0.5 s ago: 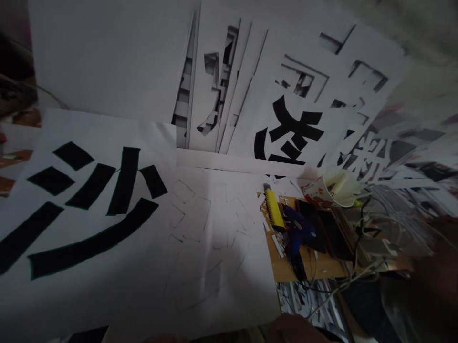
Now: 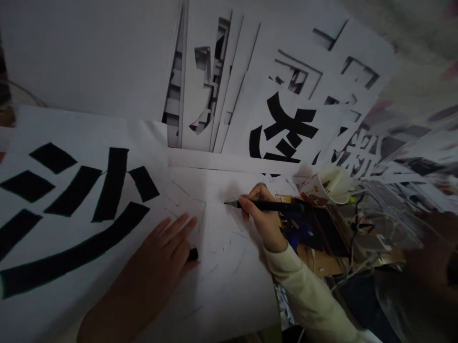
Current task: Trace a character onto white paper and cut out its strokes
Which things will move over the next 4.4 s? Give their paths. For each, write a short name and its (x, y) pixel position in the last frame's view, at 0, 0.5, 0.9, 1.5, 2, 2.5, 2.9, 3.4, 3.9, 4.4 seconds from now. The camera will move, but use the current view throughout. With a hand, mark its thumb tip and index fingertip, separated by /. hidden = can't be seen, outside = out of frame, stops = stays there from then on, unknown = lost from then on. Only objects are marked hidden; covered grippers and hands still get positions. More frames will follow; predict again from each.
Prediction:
black marker with green tip: (266, 206) (255, 197) (254, 196) (254, 199) (254, 205) (254, 214) (254, 198) (241, 192) (240, 194) (241, 204)
black marker cap: (192, 254) (179, 237) (180, 233) stops
left hand: (192, 263)/(194, 241) (177, 244)/(188, 214) (175, 240)/(190, 211) (176, 238)/(193, 209) (176, 239)/(192, 210) (175, 238)/(192, 210) (177, 240)/(190, 211) (178, 238)/(191, 210) stops
right hand: (241, 200)/(252, 207) (235, 189)/(245, 202) (234, 189)/(243, 201) (233, 195)/(244, 204) (232, 202)/(243, 212) (232, 213)/(246, 221) (232, 193)/(243, 204) (221, 187)/(231, 197) (221, 190)/(231, 201) (219, 202)/(230, 212)

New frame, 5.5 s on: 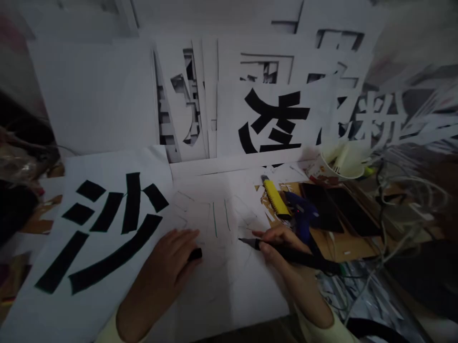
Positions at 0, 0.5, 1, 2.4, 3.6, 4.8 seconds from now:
black marker with green tip: (288, 254) (267, 225) (275, 242) (261, 226) (251, 231) (245, 236)
black marker cap: (195, 254) (201, 303) (205, 302) (205, 306) stops
left hand: (199, 258)/(201, 243) (205, 311)/(208, 279) stops
right hand: (260, 239)/(264, 244) (244, 220)/(259, 231) (254, 235)/(266, 249) (241, 220)/(253, 230) (228, 226)/(240, 236) (224, 233)/(237, 241)

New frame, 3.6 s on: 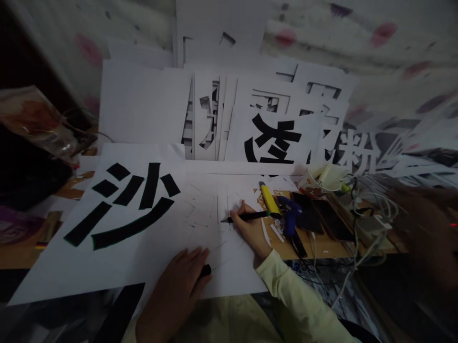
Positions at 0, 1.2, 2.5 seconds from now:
black marker with green tip: (248, 216) (243, 219) (290, 268)
black marker cap: (205, 271) (204, 271) (218, 269)
left hand: (208, 274)/(209, 253) (207, 274)/(210, 252) (221, 271)/(223, 267)
right hand: (230, 211)/(238, 221) (226, 215)/(235, 224) (266, 250)/(276, 273)

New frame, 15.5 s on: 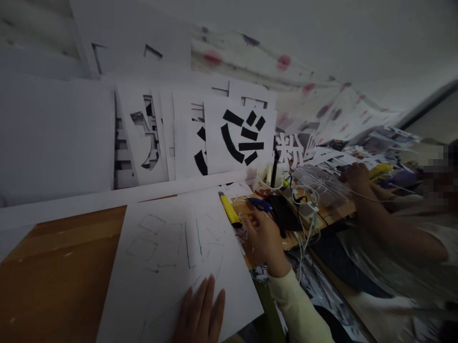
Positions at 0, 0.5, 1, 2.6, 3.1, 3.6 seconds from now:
yellow utility knife: (229, 209) (231, 196) (240, 225) (258, 289) (243, 210) (253, 226)
right hand: (247, 216)/(247, 217) (236, 205)/(235, 204) (248, 235)/(240, 226) (240, 306)/(252, 259) (258, 205)/(246, 210) (273, 224)/(257, 231)

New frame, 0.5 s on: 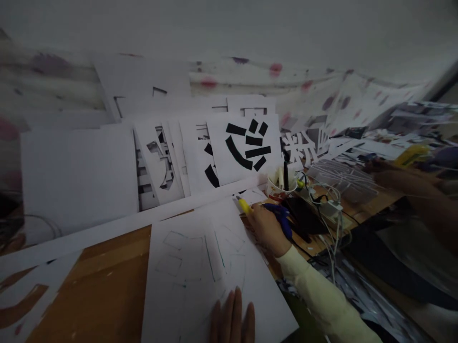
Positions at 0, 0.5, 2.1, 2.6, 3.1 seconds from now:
yellow utility knife: (244, 205) (255, 234) (282, 298) (257, 219) (266, 234)
right hand: (250, 214)/(250, 212) (265, 243)/(256, 235) (267, 319)/(272, 268) (270, 213)/(259, 218) (285, 231)/(271, 239)

